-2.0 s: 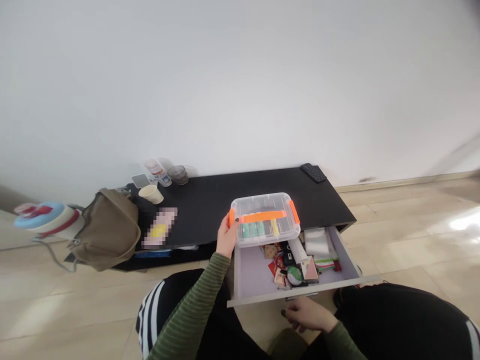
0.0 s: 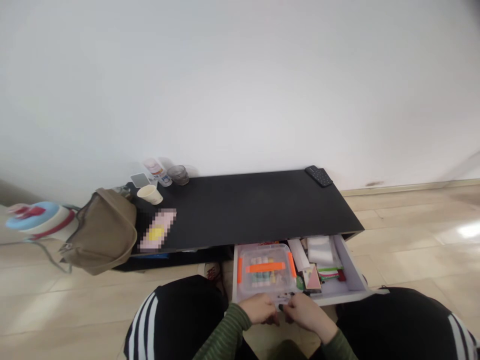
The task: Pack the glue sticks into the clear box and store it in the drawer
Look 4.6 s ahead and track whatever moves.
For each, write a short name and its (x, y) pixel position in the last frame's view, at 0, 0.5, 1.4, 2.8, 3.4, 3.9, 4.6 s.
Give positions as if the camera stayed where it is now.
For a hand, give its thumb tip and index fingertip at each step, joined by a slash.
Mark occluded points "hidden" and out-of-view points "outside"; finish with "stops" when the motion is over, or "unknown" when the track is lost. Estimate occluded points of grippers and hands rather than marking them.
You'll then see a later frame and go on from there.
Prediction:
lilac drawer: (300, 274) (293, 256) (288, 246) (291, 250) (303, 280) stops
clear box with orange latches: (265, 272) (265, 272) hidden hidden (266, 261) (272, 275) (298, 243)
clear lid with orange handle: (265, 267) (265, 267) hidden hidden (265, 255) (272, 270) (297, 237)
right hand: (284, 307)/(287, 325) (280, 269)/(280, 277) (300, 247)/(300, 215) (286, 257)/(291, 262) (288, 255)/(288, 250) (283, 266)/(286, 260) (319, 223)/(321, 216)

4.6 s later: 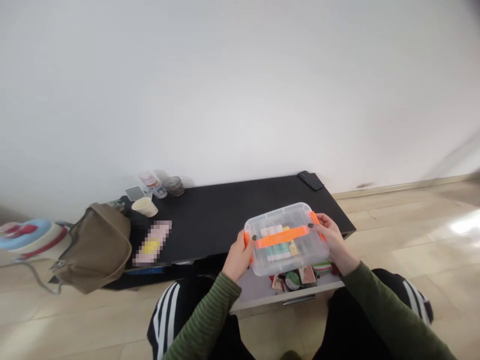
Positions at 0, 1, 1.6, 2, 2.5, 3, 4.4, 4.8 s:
lilac drawer: (293, 286) (285, 264) (283, 247) stops
clear box with orange latches: (285, 243) (268, 220) (269, 220) (269, 220) (268, 219) (267, 220) (254, 214) (254, 211)
clear lid with orange handle: (283, 237) (269, 210) (269, 210) (269, 210) (269, 208) (268, 208) (309, 183) (298, 200)
left hand: (253, 237)/(251, 229) (242, 209)/(242, 211) (243, 209)/(243, 212) (242, 209)/(243, 213) (237, 211)/(240, 222) (235, 212)/(237, 212) (223, 215)/(220, 210) (251, 227)/(248, 226)
right hand: (310, 225)/(312, 219) (292, 287)/(297, 288) (292, 254)/(288, 250) (303, 208)/(300, 214) (301, 210)/(296, 215) (302, 206)/(298, 200) (326, 196)/(326, 193) (319, 213)/(312, 214)

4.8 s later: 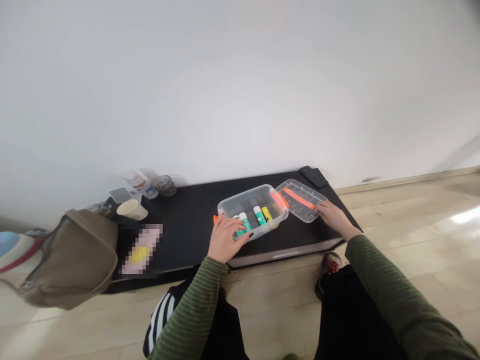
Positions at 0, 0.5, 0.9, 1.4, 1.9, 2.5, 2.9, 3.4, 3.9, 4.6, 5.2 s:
clear box with orange latches: (253, 213) (248, 210) (253, 207) (265, 200) (259, 202) (240, 211) stops
green glue stick: (245, 223) (245, 223) (252, 213) (259, 202) (291, 205) (275, 234) (274, 239) (292, 213) (282, 211) (283, 214) (283, 215)
green glue stick: (259, 216) (256, 211) (243, 218) (261, 196) (295, 199) (276, 225) (271, 230) (296, 208) (286, 207) (288, 211) (288, 211)
white glue cap: (242, 216) (242, 216) (248, 209) (254, 201) (286, 199) (267, 233) (268, 237) hidden hidden hidden hidden
white glue cap: (257, 209) (253, 208) (241, 217) (257, 194) (292, 193) (270, 221) (266, 227) (281, 229) (281, 222) stops
left hand: (249, 234)/(246, 232) (255, 232)/(246, 237) (256, 233)/(250, 236) (271, 223)/(266, 225) (264, 223)/(259, 224) (259, 240)/(257, 221) (265, 229)/(265, 223) (283, 233)/(277, 230) (283, 228)/(275, 223) (276, 228)/(278, 221) (274, 245)/(274, 244)
right hand: (324, 213)/(316, 215) (254, 216)/(258, 212) (252, 230)/(250, 225) (265, 208)/(264, 194) (286, 212)/(289, 195) (275, 239)/(271, 222) (274, 235)/(271, 225) (292, 221)/(297, 210) (283, 216)/(288, 208) (286, 225)/(293, 216) (259, 211)/(257, 206)

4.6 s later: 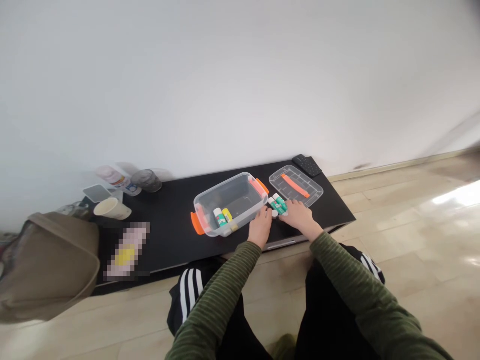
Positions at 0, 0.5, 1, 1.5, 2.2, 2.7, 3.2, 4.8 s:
green glue stick: (221, 218) (221, 218) (222, 220) (223, 222) (286, 206) (297, 202) (282, 223) (297, 208)
yellow glue stick: (228, 217) (228, 217) (222, 217) (218, 217) (292, 205) (302, 199) (284, 215) (301, 201)
yellow glue cap: (226, 212) (226, 212) (219, 215) (214, 217) (288, 200) (298, 196) (279, 213) (254, 217)
white glue cap: (217, 212) (217, 212) (217, 217) (217, 221) (281, 199) (291, 196) hidden hidden
left hand: (269, 220)/(271, 213) (268, 238)/(267, 236) (256, 247)/(255, 247) (252, 235)/(253, 230) (261, 230)/(264, 225) (272, 228)/(273, 224) (272, 213)/(272, 210) (264, 221)/(262, 226)
right hand: (280, 217)/(286, 207) (251, 204)/(249, 199) unknown

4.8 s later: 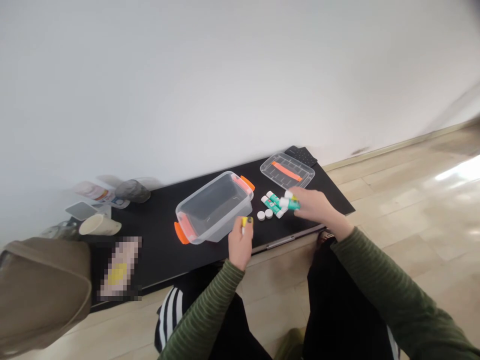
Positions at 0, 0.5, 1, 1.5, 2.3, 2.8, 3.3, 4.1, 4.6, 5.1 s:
green glue stick: (291, 205) (279, 195) (279, 197) (278, 201) stops
yellow glue stick: (293, 198) (285, 189) (282, 190) (285, 195) (285, 195) (284, 193) (286, 190) (272, 209) (269, 210) (271, 215)
yellow glue cap: (245, 221) (266, 222) (264, 214) (263, 215) (263, 214) (264, 215) (263, 213) stops
left hand: (257, 223)/(255, 228) (268, 226)/(260, 222) (263, 220)/(260, 214) (260, 222)/(260, 227) (261, 217)/(261, 222) (264, 218)/(264, 214) (264, 216)/(263, 212) (255, 209)/(254, 205) (257, 211)/(256, 208) (263, 213)/(261, 205)
right hand: (295, 211)/(288, 198) (282, 202)/(284, 186) (284, 201)/(283, 192) (280, 226)/(281, 223) (291, 193)/(292, 199) (289, 198)/(292, 199) (293, 195)/(294, 196) (283, 212)/(280, 206) (281, 210)/(276, 203) (281, 216)/(278, 214)

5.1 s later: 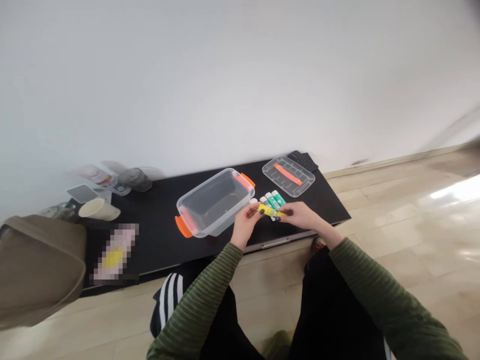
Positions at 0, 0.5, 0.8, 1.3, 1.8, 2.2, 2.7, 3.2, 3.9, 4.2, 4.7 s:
green glue stick: (279, 199) (279, 199) (279, 199) (279, 200) (278, 197) (268, 213) (271, 215) (275, 213) (276, 220) (275, 209) (282, 199)
yellow glue stick: (272, 212) (287, 197) stops
yellow glue cap: (263, 209) (283, 193) stops
white glue cap: hidden (256, 212) (257, 216) (257, 216) (256, 215) (251, 210) (256, 210) (257, 210) (260, 213) (261, 201) (275, 193)
left hand: (263, 211)/(261, 205) (257, 219)/(257, 211) (258, 219)/(257, 216) (258, 220)/(257, 211) (259, 216)/(257, 214) (249, 210)/(253, 209) (253, 210)/(254, 209) (255, 211)/(257, 209) (260, 213)/(262, 210) (259, 209)/(259, 205) (260, 218)/(263, 207)
right hand: (280, 217)/(277, 215) (291, 203)/(293, 202) (292, 202)/(292, 199) (283, 205)/(285, 204) (283, 203)/(287, 202) (275, 219)/(275, 213) (277, 218)/(273, 211) (278, 218)/(272, 209) (277, 225)/(273, 226) (276, 214)/(274, 216) (284, 205)/(286, 202)

